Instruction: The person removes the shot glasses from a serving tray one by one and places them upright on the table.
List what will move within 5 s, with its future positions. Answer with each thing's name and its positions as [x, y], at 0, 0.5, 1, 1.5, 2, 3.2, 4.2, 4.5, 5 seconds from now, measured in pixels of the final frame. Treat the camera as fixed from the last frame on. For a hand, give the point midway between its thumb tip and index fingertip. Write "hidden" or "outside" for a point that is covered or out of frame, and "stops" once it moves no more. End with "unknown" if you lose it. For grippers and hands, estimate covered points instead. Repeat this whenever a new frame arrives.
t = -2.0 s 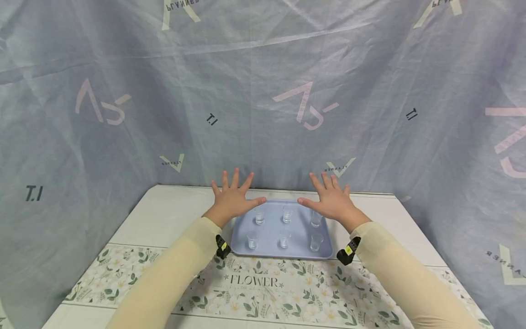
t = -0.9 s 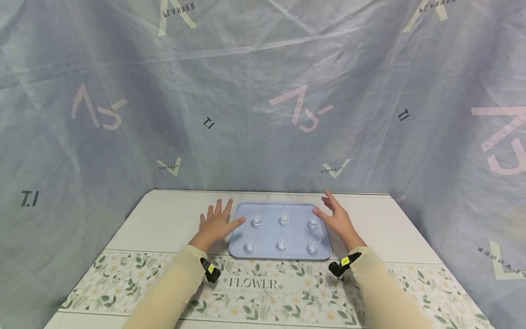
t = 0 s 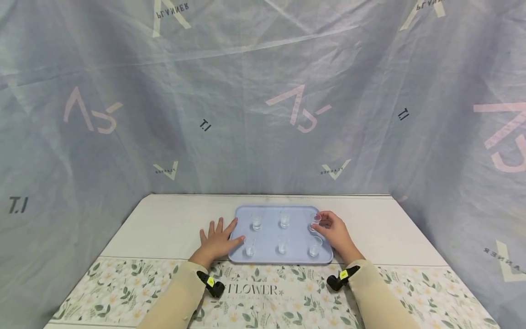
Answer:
clear shot glass: [315, 224] [315, 223] [323, 218] [341, 217] [361, 216] [375, 219] hidden hidden [375, 219]
right hand: [315, 221] [316, 220] [325, 215] [343, 213] [365, 212] [377, 217] [360, 204] [346, 209] [329, 222]

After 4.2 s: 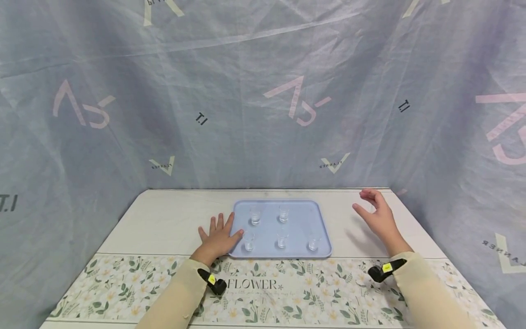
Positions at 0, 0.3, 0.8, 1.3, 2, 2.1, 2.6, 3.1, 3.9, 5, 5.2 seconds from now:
clear shot glass: [313, 242] [313, 242] [313, 242] [313, 242] [315, 241] [314, 241] [316, 241] [322, 232] [334, 212] [341, 213] [341, 213]
right hand: [359, 198] [346, 204] [328, 217] [319, 229] [315, 237] [315, 238] [315, 240] [322, 228] [336, 210] [344, 210] [344, 210]

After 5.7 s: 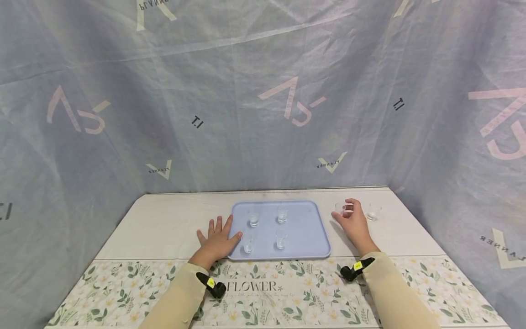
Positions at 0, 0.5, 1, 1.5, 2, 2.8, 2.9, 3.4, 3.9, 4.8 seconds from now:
clear shot glass: [281, 216] [281, 216] [281, 216] [281, 216] [281, 216] [282, 214] [283, 213] [295, 212] [317, 211] [359, 217]
right hand: [342, 207] [332, 196] [307, 197] [291, 204] [283, 210] [283, 211] [284, 211] [295, 209] [317, 207] [361, 214]

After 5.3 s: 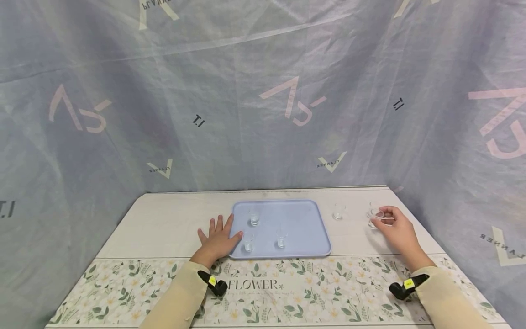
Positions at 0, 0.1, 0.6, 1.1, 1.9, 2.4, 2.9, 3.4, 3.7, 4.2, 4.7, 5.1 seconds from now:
clear shot glass: [281, 240] [281, 240] [281, 240] [281, 240] [281, 240] [281, 240] [281, 240] [281, 240] [281, 240] [282, 239] [283, 238] [297, 229]
right hand: [377, 215] [380, 215] [386, 220] [386, 220] [369, 200] [334, 199] [309, 209] [289, 223] [283, 229] [281, 234] [282, 236] [295, 226]

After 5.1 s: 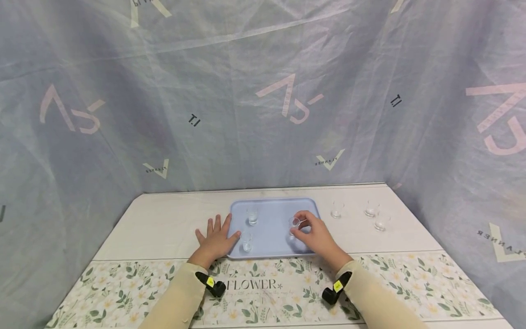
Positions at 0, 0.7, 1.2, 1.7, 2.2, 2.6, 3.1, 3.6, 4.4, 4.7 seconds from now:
clear shot glass: [295, 228] [331, 223] [344, 221] stops
right hand: [293, 225] [331, 220] [345, 218] [347, 221] [346, 221] [346, 215] [325, 199] [286, 198] [255, 211] [253, 213]

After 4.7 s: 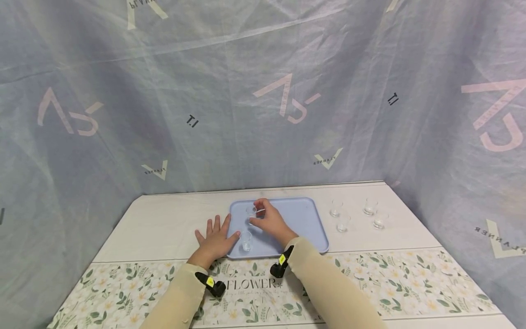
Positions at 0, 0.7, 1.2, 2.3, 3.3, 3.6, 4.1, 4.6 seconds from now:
clear shot glass: [251, 216] [252, 215] [262, 218] [328, 223] [388, 238] stops
right hand: [252, 213] [251, 213] [261, 214] [325, 221] [387, 233] [391, 235] [393, 236] [393, 231]

